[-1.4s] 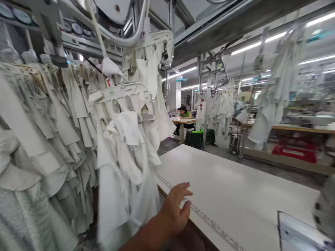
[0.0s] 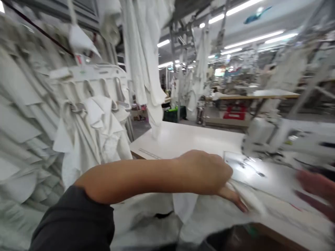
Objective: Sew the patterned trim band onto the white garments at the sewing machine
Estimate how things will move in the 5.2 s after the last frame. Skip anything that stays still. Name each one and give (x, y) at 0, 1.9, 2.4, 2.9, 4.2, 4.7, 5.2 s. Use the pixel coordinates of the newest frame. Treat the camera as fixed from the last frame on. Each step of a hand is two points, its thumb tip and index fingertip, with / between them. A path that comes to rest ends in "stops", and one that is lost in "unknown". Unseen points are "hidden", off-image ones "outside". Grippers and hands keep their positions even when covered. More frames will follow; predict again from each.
white garment with patterned trim: (202, 213) outside (200, 214) (210, 207) (204, 201) (206, 196) (208, 195)
left hand: (242, 201)/(217, 180) (156, 194)/(159, 198) (196, 153)/(205, 149) (228, 170)/(234, 168) (235, 187)/(235, 190) (238, 177)/(234, 179) (240, 172)/(236, 176)

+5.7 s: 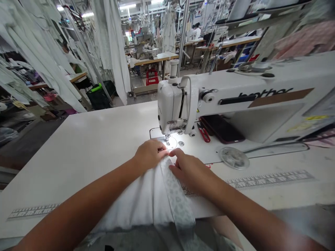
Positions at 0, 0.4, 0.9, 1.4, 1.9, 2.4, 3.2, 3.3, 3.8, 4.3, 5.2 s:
white garment with patterned trim: (152, 206) (158, 210) (159, 201) (161, 199) (161, 198) (162, 198) (162, 197) (161, 197) (162, 199) (159, 195) (151, 195)
left hand: (166, 151)/(165, 153) (164, 162)/(169, 161) (164, 151)/(166, 155) (163, 150)/(166, 155) (163, 153)/(167, 157) (165, 151)/(167, 155) (165, 150)/(168, 153) (165, 151)/(168, 153) (164, 151)/(168, 154) (164, 144)/(165, 147) (169, 206)/(165, 176)
right hand: (173, 165)/(170, 158) (173, 183)/(168, 168) (173, 167)/(170, 157) (174, 165)/(170, 153) (174, 166)/(170, 154) (173, 166)/(170, 154) (172, 166)/(170, 153) (172, 166)/(169, 154) (172, 167)/(171, 156) (172, 162)/(170, 154) (202, 250)/(203, 250)

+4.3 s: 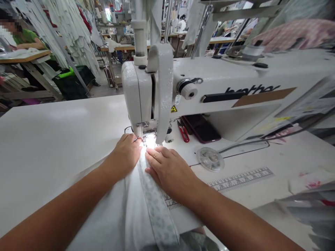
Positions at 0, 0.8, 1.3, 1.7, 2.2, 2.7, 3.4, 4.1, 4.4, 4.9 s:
white garment with patterned trim: (128, 213) (119, 213) outside outside outside outside outside (122, 239) (118, 238) (116, 215)
left hand: (139, 146)/(141, 149) (139, 227)/(137, 187) outside outside outside unknown
right hand: (147, 168)/(145, 158) outside unknown

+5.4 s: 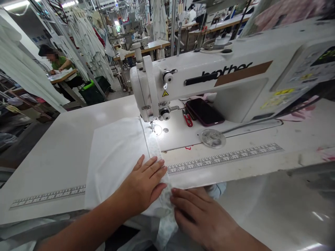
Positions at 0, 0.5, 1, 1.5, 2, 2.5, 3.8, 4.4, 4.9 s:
white garment with patterned trim: (123, 167) (122, 162) (123, 153) (130, 154) (125, 144) (121, 163) (113, 179) (117, 173) (115, 175)
left hand: (163, 183)/(167, 169) (163, 185)/(169, 172) (155, 156)/(159, 150) (149, 132)/(150, 133) (145, 145)/(149, 146) (148, 204)/(145, 212) (152, 226)/(161, 226) (150, 212)/(148, 218) (146, 236)/(154, 225)
right hand: (178, 208)/(172, 213) (181, 214)/(171, 210) (171, 180)/(163, 177) (159, 154)/(157, 153) (160, 175)/(153, 168) unknown

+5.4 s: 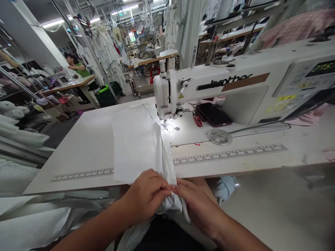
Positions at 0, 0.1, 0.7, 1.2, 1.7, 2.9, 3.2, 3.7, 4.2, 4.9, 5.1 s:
white garment with patterned trim: (140, 153) (140, 153) (139, 147) (140, 148) (144, 145) (143, 151) (142, 152) (144, 151) (145, 148) stops
left hand: (167, 189)/(170, 194) (169, 188)/(168, 192) (184, 165)/(183, 164) (188, 159)/(185, 167) (202, 178)/(201, 180) (159, 144)/(161, 139) (170, 145)/(168, 141) (167, 148)/(167, 139) (167, 140)/(165, 132) (176, 171)/(182, 169) (177, 167)/(180, 168)
right hand: (168, 183)/(161, 186) (167, 183)/(160, 184) (174, 184)/(171, 190) (192, 160)/(195, 150) (203, 192)/(206, 178) (183, 190)/(176, 189) (192, 192)/(185, 190) (194, 190)/(186, 191) (189, 168)/(183, 173) (191, 173)/(180, 169) (187, 173)/(178, 167)

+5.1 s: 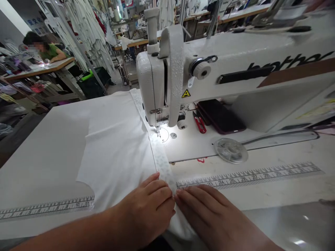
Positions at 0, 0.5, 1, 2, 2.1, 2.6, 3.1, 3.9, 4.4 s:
white garment with patterned trim: (126, 167) (130, 157) (128, 146) (130, 151) (136, 158) (133, 161) (138, 161) (139, 159) (137, 161)
left hand: (172, 207)/(177, 205) (159, 169)/(164, 168) (153, 140)/(156, 141) (153, 140)/(158, 138) (155, 144)/(158, 138) (156, 145)/(158, 142) (156, 148)/(157, 147) (155, 147)/(159, 136) (155, 155)/(156, 154)
right hand: (186, 215)/(174, 199) (176, 175)/(167, 168) (174, 152)/(162, 147) (175, 156)/(164, 151) (182, 150)/(170, 148) (167, 151)/(159, 145) (178, 149)/(167, 142) (183, 147)/(164, 140) (179, 148)/(163, 142)

